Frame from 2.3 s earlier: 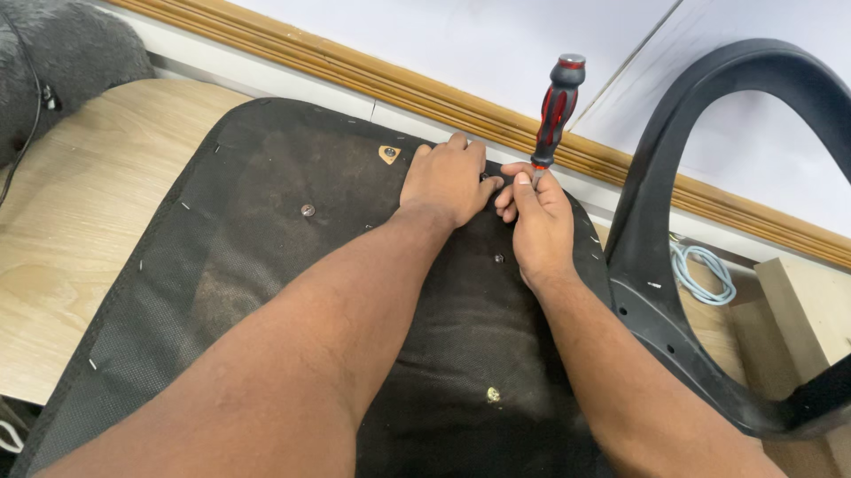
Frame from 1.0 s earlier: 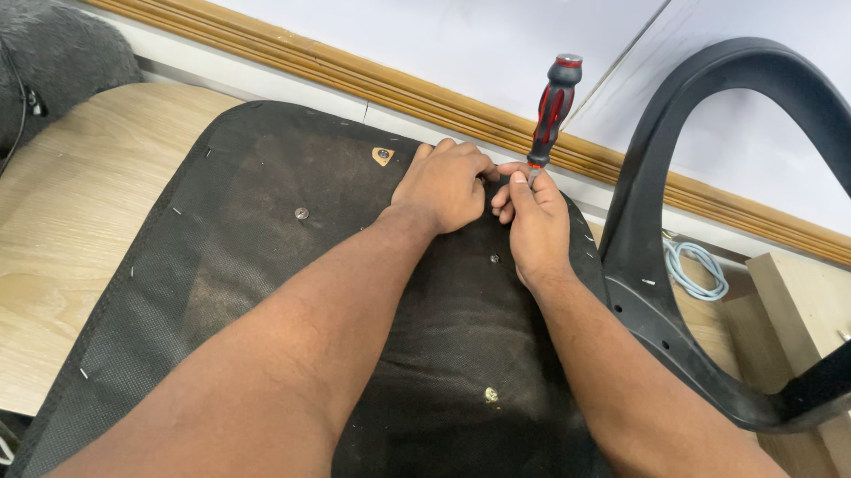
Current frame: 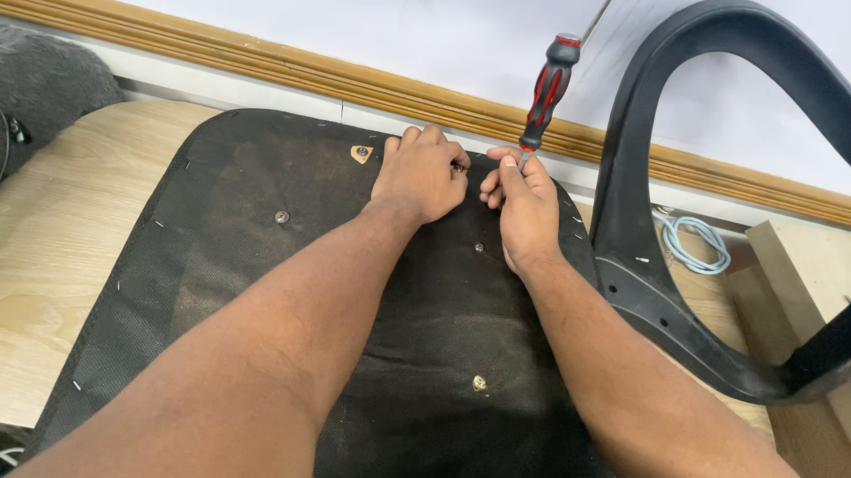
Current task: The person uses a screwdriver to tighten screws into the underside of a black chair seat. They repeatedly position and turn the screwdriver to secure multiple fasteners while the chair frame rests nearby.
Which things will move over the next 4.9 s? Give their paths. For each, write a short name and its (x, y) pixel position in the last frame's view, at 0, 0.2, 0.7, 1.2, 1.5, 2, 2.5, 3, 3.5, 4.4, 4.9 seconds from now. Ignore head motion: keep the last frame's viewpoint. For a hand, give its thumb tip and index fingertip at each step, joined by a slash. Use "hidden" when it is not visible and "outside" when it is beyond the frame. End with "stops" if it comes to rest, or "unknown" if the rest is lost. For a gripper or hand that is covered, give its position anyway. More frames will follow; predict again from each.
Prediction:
red and black screwdriver: (541, 113) (554, 117) (537, 115) (542, 109) (560, 124) (520, 135) (417, 69) (403, 65) (395, 58) (400, 68) (482, 166)
left hand: (456, 176)/(460, 170) (459, 175)/(455, 156) (465, 172)/(453, 159) (462, 173)/(451, 159) (455, 175)/(457, 159) (377, 158)/(354, 140) (364, 157)/(357, 148) (367, 150)/(354, 146) (368, 153)/(356, 148) (365, 152)/(355, 149) (366, 145)/(342, 142)
right hand: (509, 158)/(488, 157) (519, 155)/(496, 156) (526, 149)/(502, 184) (502, 156)/(483, 165) (508, 153)/(489, 151) (463, 157)/(453, 154) (379, 121)/(371, 122) (367, 117)/(367, 95) (366, 124)/(367, 112) (368, 127)/(363, 123) (426, 165)/(414, 161)

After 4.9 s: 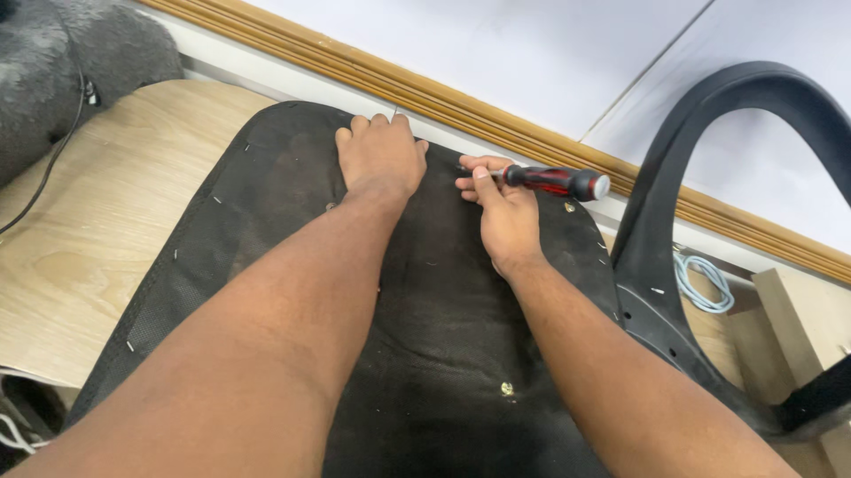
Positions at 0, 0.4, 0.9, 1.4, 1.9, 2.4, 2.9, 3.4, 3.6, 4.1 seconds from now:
red and black screwdriver: (535, 178) (570, 191) (557, 236) (488, 221) stops
left hand: (423, 144)/(399, 138) (426, 156)/(411, 145) (420, 155)/(413, 150) (421, 157)/(418, 152) (424, 157)/(418, 145) (428, 153)/(418, 138) (423, 153)/(411, 152) (421, 155)/(417, 143) (422, 155)/(417, 148) (422, 154)/(418, 151)
right hand: (480, 169)/(469, 165) (525, 183)/(508, 184) (534, 212)/(531, 213) (524, 224)/(521, 214) (525, 226)/(522, 217) stops

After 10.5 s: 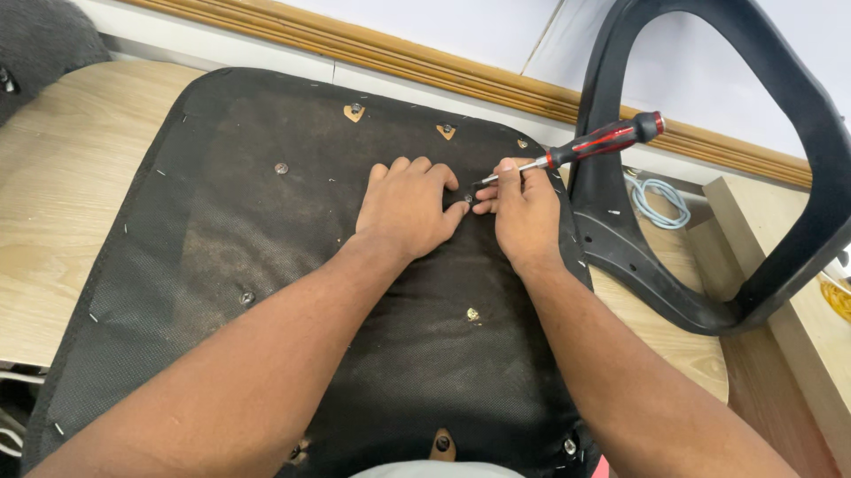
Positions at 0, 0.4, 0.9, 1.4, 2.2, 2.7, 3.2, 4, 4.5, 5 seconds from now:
red and black screwdriver: (576, 150) (552, 128) (520, 114) (520, 113) (525, 113) (504, 115) (513, 113) (490, 110) (506, 113) (505, 118)
left hand: (461, 207)/(448, 189) (461, 199)/(460, 194) (463, 199)/(456, 198) (463, 202)/(456, 206) (464, 205)/(458, 199) stops
right hand: (507, 159)/(497, 170) (488, 161)/(484, 174) (469, 174)/(474, 165) (472, 176)/(473, 170) (498, 79)/(504, 130) (481, 42)/(493, 83) (469, 126)/(455, 162) (468, 174)/(462, 161) stops

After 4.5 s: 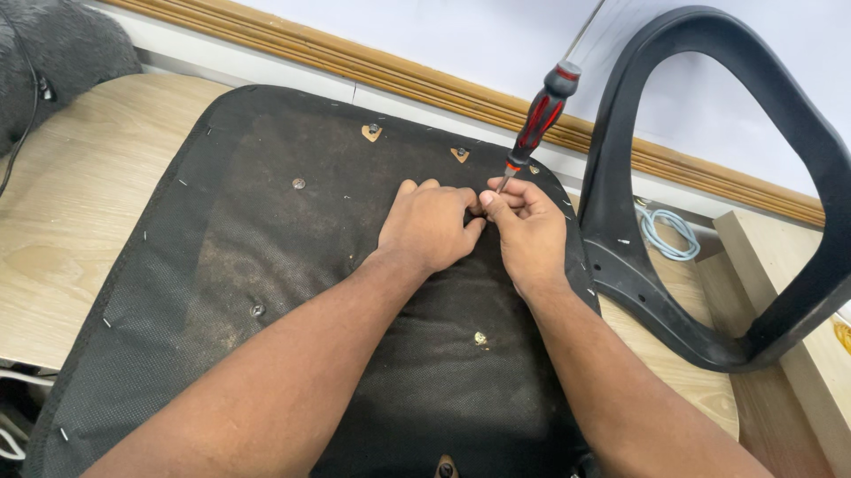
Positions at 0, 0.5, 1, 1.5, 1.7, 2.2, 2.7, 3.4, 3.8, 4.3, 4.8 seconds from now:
red and black screwdriver: (529, 137) (528, 142) (534, 142) (521, 139) (541, 138) (518, 136) (518, 126) (547, 141) (586, 157) (513, 157) (469, 188)
left hand: (480, 224)/(470, 218) (480, 225)/(477, 218) (481, 225)/(474, 218) (481, 223)/(474, 216) (480, 223)/(475, 217) (479, 221)/(468, 215) (481, 222)/(473, 212) (484, 223)/(476, 216) (496, 221)/(473, 207) (486, 201)/(469, 203) (478, 223)/(478, 217)
right hand: (487, 195)/(489, 182) (487, 197)/(488, 181) (490, 193)/(499, 181) (485, 197)/(488, 186) (494, 192)/(492, 181) (482, 198)/(486, 183) (488, 195)/(486, 178) (496, 191)/(489, 187) (531, 183)/(517, 179) (525, 193)/(519, 184) (511, 209)/(513, 194)

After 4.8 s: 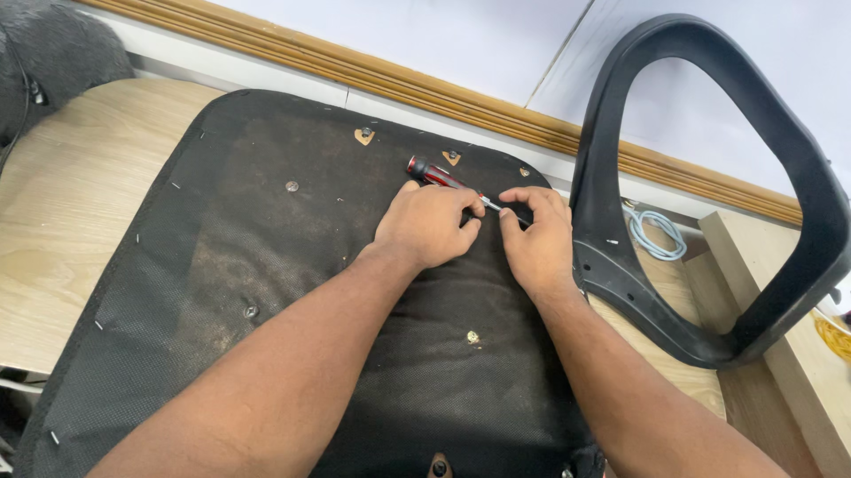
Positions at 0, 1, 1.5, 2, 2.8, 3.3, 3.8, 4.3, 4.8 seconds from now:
left hand: (473, 225)/(472, 220) (468, 211)/(459, 215) (466, 212)/(459, 211) (465, 209)/(462, 205) stops
right hand: (505, 211)/(506, 196) (482, 209)/(483, 195) (487, 226)/(489, 199) (494, 223)/(492, 202) (488, 233)/(482, 203) (485, 236)/(482, 208) (486, 235)/(485, 203) (483, 245)/(477, 209) (481, 245)/(482, 205)

